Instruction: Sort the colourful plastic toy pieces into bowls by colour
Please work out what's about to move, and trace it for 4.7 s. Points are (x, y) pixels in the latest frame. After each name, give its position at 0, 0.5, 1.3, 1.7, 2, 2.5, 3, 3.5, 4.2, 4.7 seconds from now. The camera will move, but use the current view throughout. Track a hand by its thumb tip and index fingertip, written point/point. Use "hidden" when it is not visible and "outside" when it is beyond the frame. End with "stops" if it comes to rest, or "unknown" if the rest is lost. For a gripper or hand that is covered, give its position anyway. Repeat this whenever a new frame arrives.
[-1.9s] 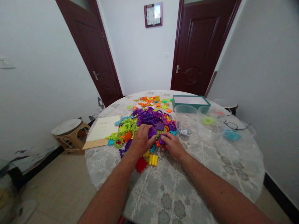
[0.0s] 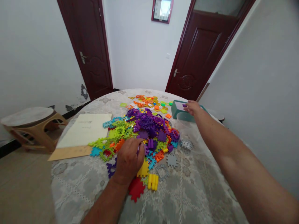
yellow ridged toy piece: (153, 182) (153, 182) (150, 173) (149, 169) (159, 176) (167, 166) (164, 165) (160, 160) (162, 156) (191, 125)
yellow flat square toy piece: (143, 169) (143, 169) (143, 169) (143, 166) (150, 169) (159, 159) (157, 156) (159, 159) (159, 154) (190, 124)
left hand: (142, 145)/(145, 143) (141, 143)/(143, 142) (139, 141)/(141, 140) (140, 141)/(141, 140) (141, 142)/(143, 141) (153, 150)/(153, 147) (159, 159)/(162, 148) (163, 172)/(168, 149) (160, 161)/(162, 145) (155, 153)/(158, 149)
right hand: (185, 103)/(186, 102) (168, 138)/(166, 135) (145, 177)/(143, 162) (146, 178)/(146, 163) (152, 180)/(151, 162) (161, 169)/(161, 154) (159, 169)/(160, 152) (160, 168)/(160, 153) (165, 164)/(162, 154) (194, 131)/(193, 123)

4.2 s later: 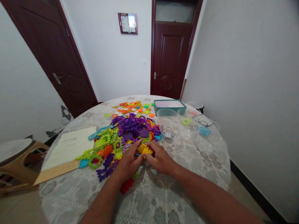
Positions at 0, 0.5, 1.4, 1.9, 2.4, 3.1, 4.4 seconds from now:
yellow ridged toy piece: (147, 151) (166, 118) (165, 121) stops
yellow flat square toy piece: (144, 149) (164, 117) (165, 121) stops
left hand: (143, 154)/(143, 140) (136, 148)/(139, 145) (129, 145)/(131, 143) (132, 146)/(134, 143) (133, 146)/(134, 144) (133, 146)/(134, 144) (116, 198)/(117, 163)
right hand: (147, 155)/(143, 148) (165, 122)/(165, 115) (166, 123)/(163, 122) (142, 179)/(136, 176) (140, 182)/(136, 180) (140, 182)/(137, 180) (147, 166)/(143, 165)

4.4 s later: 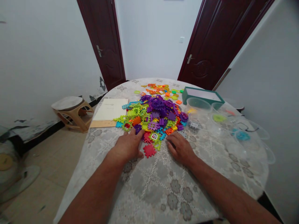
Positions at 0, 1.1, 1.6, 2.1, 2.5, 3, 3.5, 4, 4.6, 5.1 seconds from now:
green toy piece with white window: (155, 137) (155, 137) (175, 130) (179, 135) (173, 133) (169, 136) (179, 133) (185, 129) (173, 136) (174, 137)
green open-frame toy piece: (127, 126) (127, 126) (127, 126) (127, 126) (124, 128) (126, 129) (166, 124) (167, 127) (171, 136) (174, 137)
red square toy piece: (149, 151) (160, 145) (162, 138) (164, 141) (161, 138) stops
left hand: (140, 156)/(143, 131) (157, 150)/(155, 139) (161, 142)/(162, 132) (165, 148)/(165, 138) (129, 132)/(128, 122) (128, 134)/(126, 128) (164, 130)/(163, 126) (166, 130)/(164, 128) (171, 140)/(172, 135) (141, 131)/(143, 122)
right hand: (169, 143)/(166, 141) (169, 142)/(164, 135) (176, 133)/(176, 127) (177, 136)/(176, 135) (173, 136)/(174, 134) (171, 139)/(171, 137) (174, 137)/(173, 136) (180, 128)/(178, 131) (174, 134)/(173, 136) (175, 134)/(175, 134)

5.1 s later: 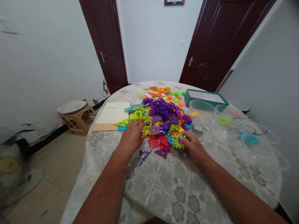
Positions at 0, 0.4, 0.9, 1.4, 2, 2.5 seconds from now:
green solid square toy piece: (146, 130) (145, 129) (156, 132) (164, 139) (165, 141) (161, 134)
left hand: (144, 135)/(146, 126) (144, 133)/(145, 129) (160, 135)/(158, 130) (165, 135)/(164, 134) (165, 139)/(167, 134) (162, 133)/(162, 129)

